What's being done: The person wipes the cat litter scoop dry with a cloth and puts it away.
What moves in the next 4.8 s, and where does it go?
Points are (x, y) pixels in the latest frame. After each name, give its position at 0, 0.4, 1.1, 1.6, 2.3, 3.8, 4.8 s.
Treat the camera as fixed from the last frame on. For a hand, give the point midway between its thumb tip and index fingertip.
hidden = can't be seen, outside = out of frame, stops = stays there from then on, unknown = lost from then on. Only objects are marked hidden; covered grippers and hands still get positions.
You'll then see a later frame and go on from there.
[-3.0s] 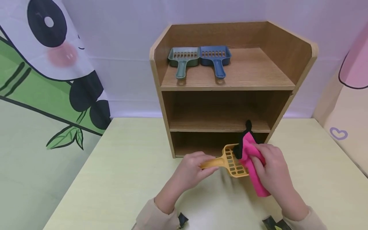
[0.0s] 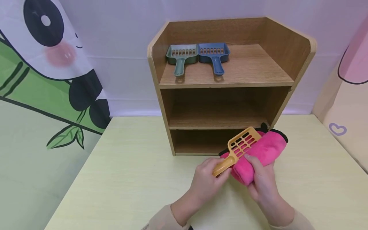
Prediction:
yellow cat litter scoop: (239, 148) (242, 149) (240, 151) (237, 153) (243, 147) (231, 147) (257, 79)
pink cloth with black trim: (260, 154) (262, 154) (268, 148) (273, 144) (262, 154) (281, 161) (300, 154)
left hand: (222, 165) (224, 167) (221, 165) (217, 164) (224, 168) (202, 154) (227, 91)
right hand: (248, 146) (250, 146) (259, 143) (263, 140) (245, 147) (274, 155) (291, 150)

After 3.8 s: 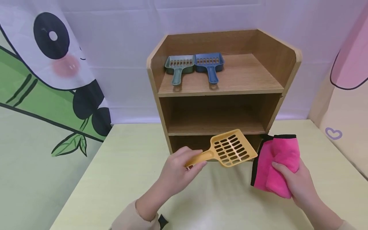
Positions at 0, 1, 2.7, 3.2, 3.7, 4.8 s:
yellow cat litter scoop: (227, 150) (248, 86) (244, 61) (242, 60) (240, 58) (240, 56)
pink cloth with black trim: (277, 164) (294, 157) hidden (295, 157) (293, 158) (281, 171)
left hand: (199, 157) (221, 98) (249, 84) (249, 78) (247, 75) (222, 132)
right hand: (269, 158) (286, 153) unknown

